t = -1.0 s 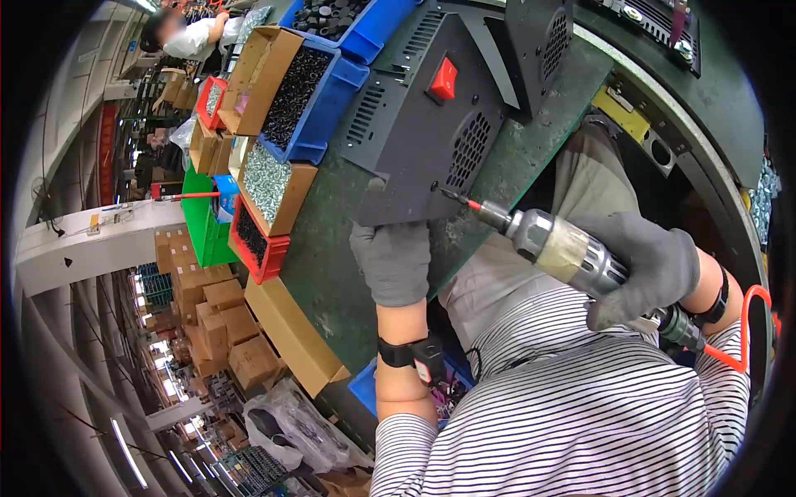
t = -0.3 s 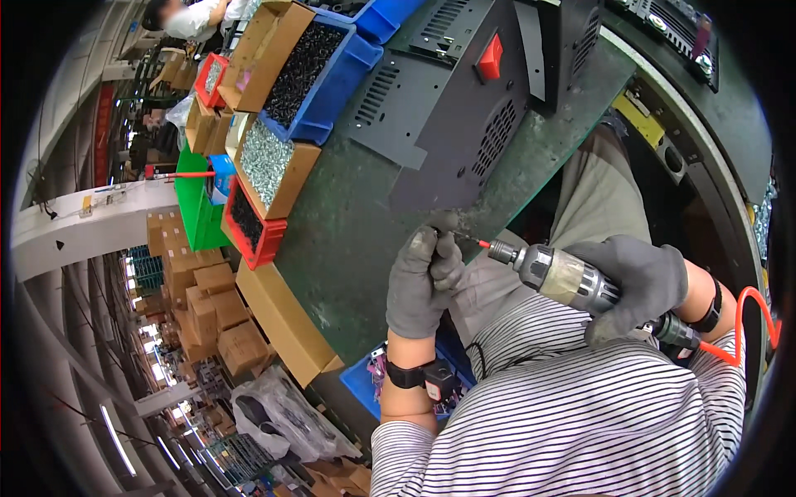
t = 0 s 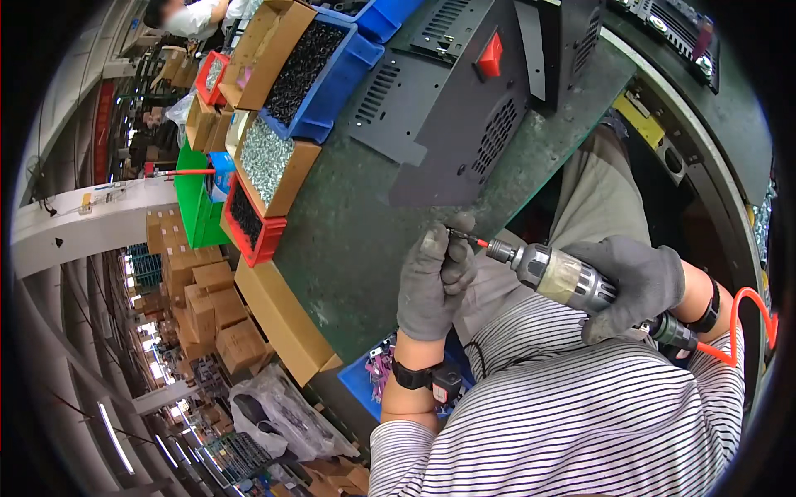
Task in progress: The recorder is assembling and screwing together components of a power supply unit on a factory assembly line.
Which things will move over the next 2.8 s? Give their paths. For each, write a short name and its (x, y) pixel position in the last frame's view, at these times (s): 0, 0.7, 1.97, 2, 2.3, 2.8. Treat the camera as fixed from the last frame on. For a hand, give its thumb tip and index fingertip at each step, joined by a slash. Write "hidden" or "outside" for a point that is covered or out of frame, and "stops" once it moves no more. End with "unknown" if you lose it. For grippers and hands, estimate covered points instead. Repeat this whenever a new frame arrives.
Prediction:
pneumatic screwdriver with orange hose: (567, 278) (612, 253) (622, 211) (622, 209) (647, 221) (722, 237)
left hand: (432, 228)/(463, 223) (497, 254)/(503, 241) (334, 80)/(342, 60) (312, 72)/(320, 49) (318, 74)/(292, 65) (321, 81)/(294, 70)
right hand: (589, 344)/(558, 282) (632, 318)/(602, 261) (633, 259)/(607, 215) (634, 261)/(608, 219) (662, 268)/(637, 227) (710, 224)/(702, 226)

